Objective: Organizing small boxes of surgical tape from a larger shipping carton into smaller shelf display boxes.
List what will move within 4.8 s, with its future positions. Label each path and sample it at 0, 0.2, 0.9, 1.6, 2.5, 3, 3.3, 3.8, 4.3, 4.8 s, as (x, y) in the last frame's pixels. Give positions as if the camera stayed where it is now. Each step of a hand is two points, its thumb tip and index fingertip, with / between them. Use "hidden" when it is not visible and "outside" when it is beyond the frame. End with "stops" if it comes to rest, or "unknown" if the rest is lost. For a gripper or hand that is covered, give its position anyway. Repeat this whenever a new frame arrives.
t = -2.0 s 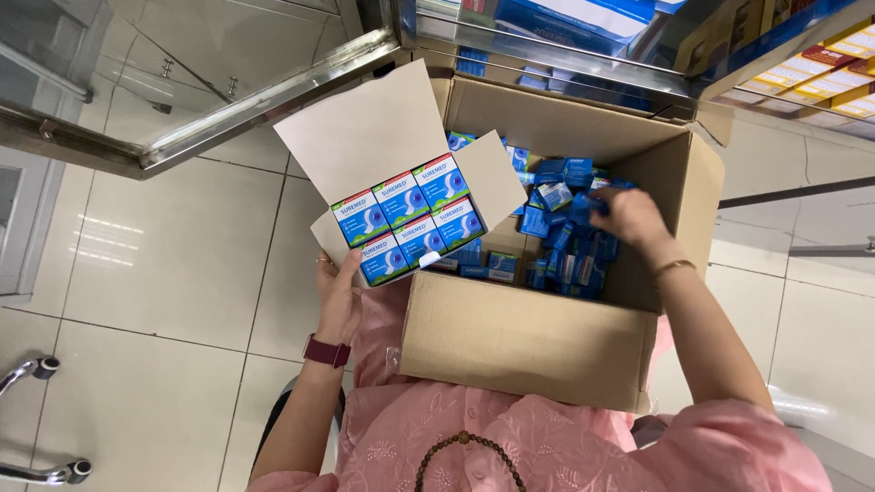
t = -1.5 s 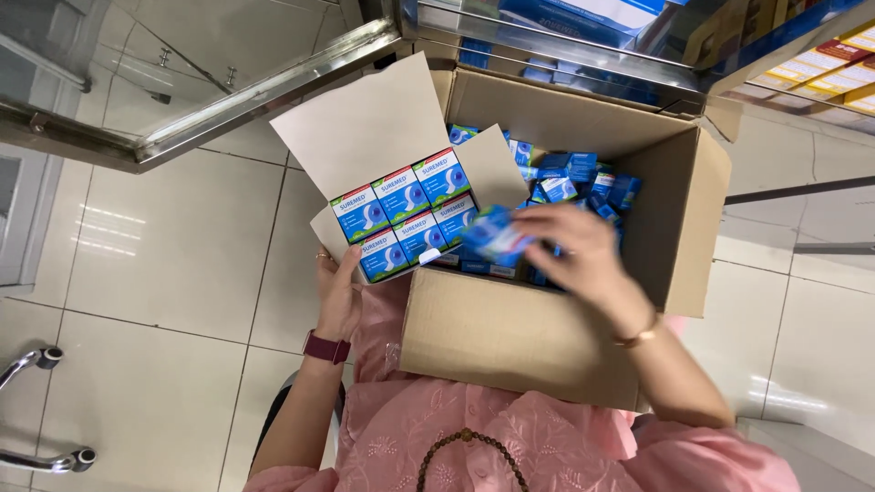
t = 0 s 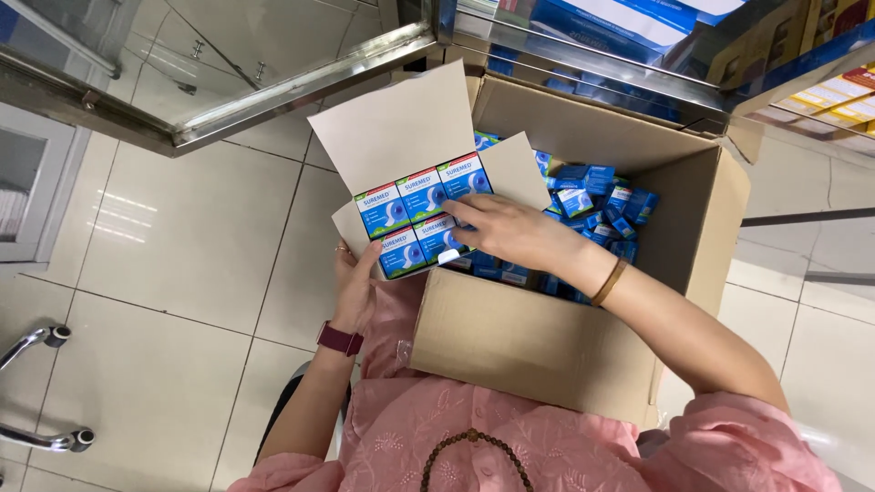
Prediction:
right hand: (478, 238)/(459, 229) (470, 241)/(456, 203) (450, 242)/(483, 208) (489, 254)/(491, 226) (476, 256)/(456, 239) (443, 279)/(441, 262) (447, 266)/(440, 255) (451, 272)/(455, 266) (589, 273)/(591, 243) (601, 276)/(597, 258)

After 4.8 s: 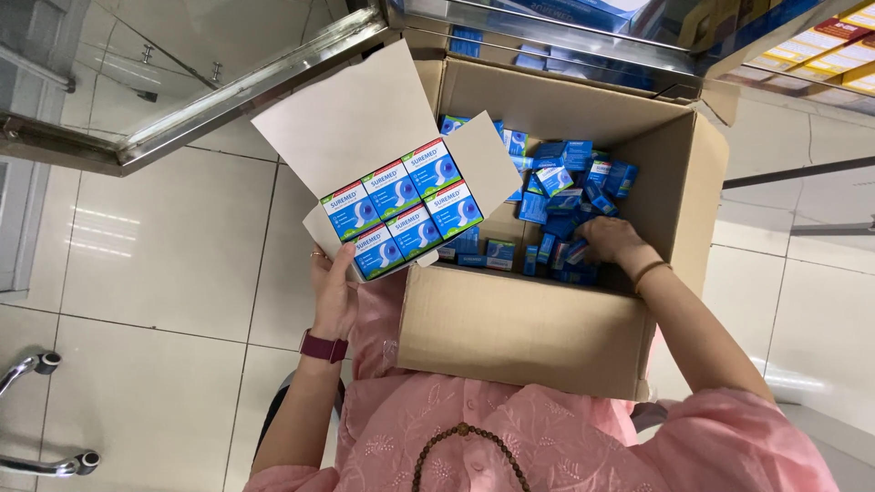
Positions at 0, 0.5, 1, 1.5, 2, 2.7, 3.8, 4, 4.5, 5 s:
small blue surgical tape box: (577, 251) (463, 219) (405, 236) (407, 227) (415, 227) (418, 230) hidden hidden hidden (413, 223)
small blue surgical tape box: hidden hidden hidden hidden hidden (516, 243) (365, 255) (365, 255) (364, 254) (371, 240)
right hand: (588, 254)/(582, 236) (480, 218)/(477, 188) (416, 238)/(407, 216) (434, 266)/(409, 252) (485, 244)/(487, 234) (533, 249)/(520, 230) (382, 286)/(343, 237) (388, 282)/(346, 235) (379, 293)/(364, 251) (478, 160)/(472, 150)

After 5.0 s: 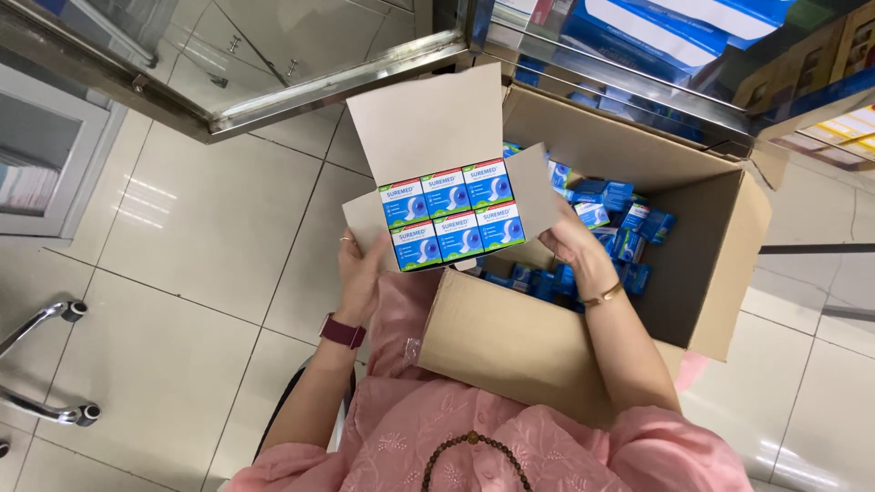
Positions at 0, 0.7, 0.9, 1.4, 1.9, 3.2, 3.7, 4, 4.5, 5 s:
Suremed display box with lid: (451, 215) (464, 212) (465, 205) (462, 203) (463, 204) stops
left hand: (388, 237)/(373, 218) (423, 223)/(395, 170) (411, 206)/(417, 177) (424, 249)/(423, 201) (427, 250)/(423, 201) (474, 275)/(443, 198) (460, 268)/(460, 268) (461, 273)/(462, 269) (460, 274)/(459, 273) (461, 273)/(453, 282)
right hand: (531, 188)/(524, 179) (513, 214)/(501, 159) (524, 203)/(508, 185) (505, 264)/(499, 178) (511, 265)/(502, 178) (510, 263)/(503, 181) (516, 271)/(506, 185) (509, 270)/(503, 185) stops

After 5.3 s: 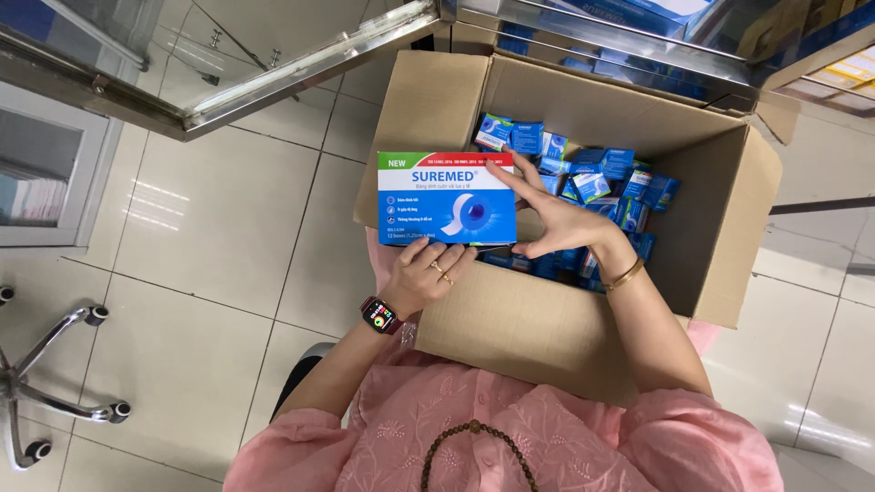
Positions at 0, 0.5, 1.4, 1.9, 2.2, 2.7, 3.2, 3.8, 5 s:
Suremed display box with lid: (447, 198) (437, 174) (435, 171) (431, 172) (439, 173) (452, 180) stops
left hand: (460, 262)/(473, 249) (459, 237)/(469, 225) (458, 234)/(466, 224) (456, 231)/(467, 221) (448, 231)/(456, 224) (448, 233)/(439, 236) (453, 236)/(438, 239) (455, 233)/(426, 224) (455, 228)/(425, 182)
right hand: (514, 255)/(489, 167) (500, 204)/(507, 181) (488, 202)/(495, 195) (479, 183)/(505, 145) (480, 201)/(511, 142) (493, 209)/(504, 182) (493, 210)/(501, 183) (493, 210)/(502, 182) (494, 214)/(535, 166)

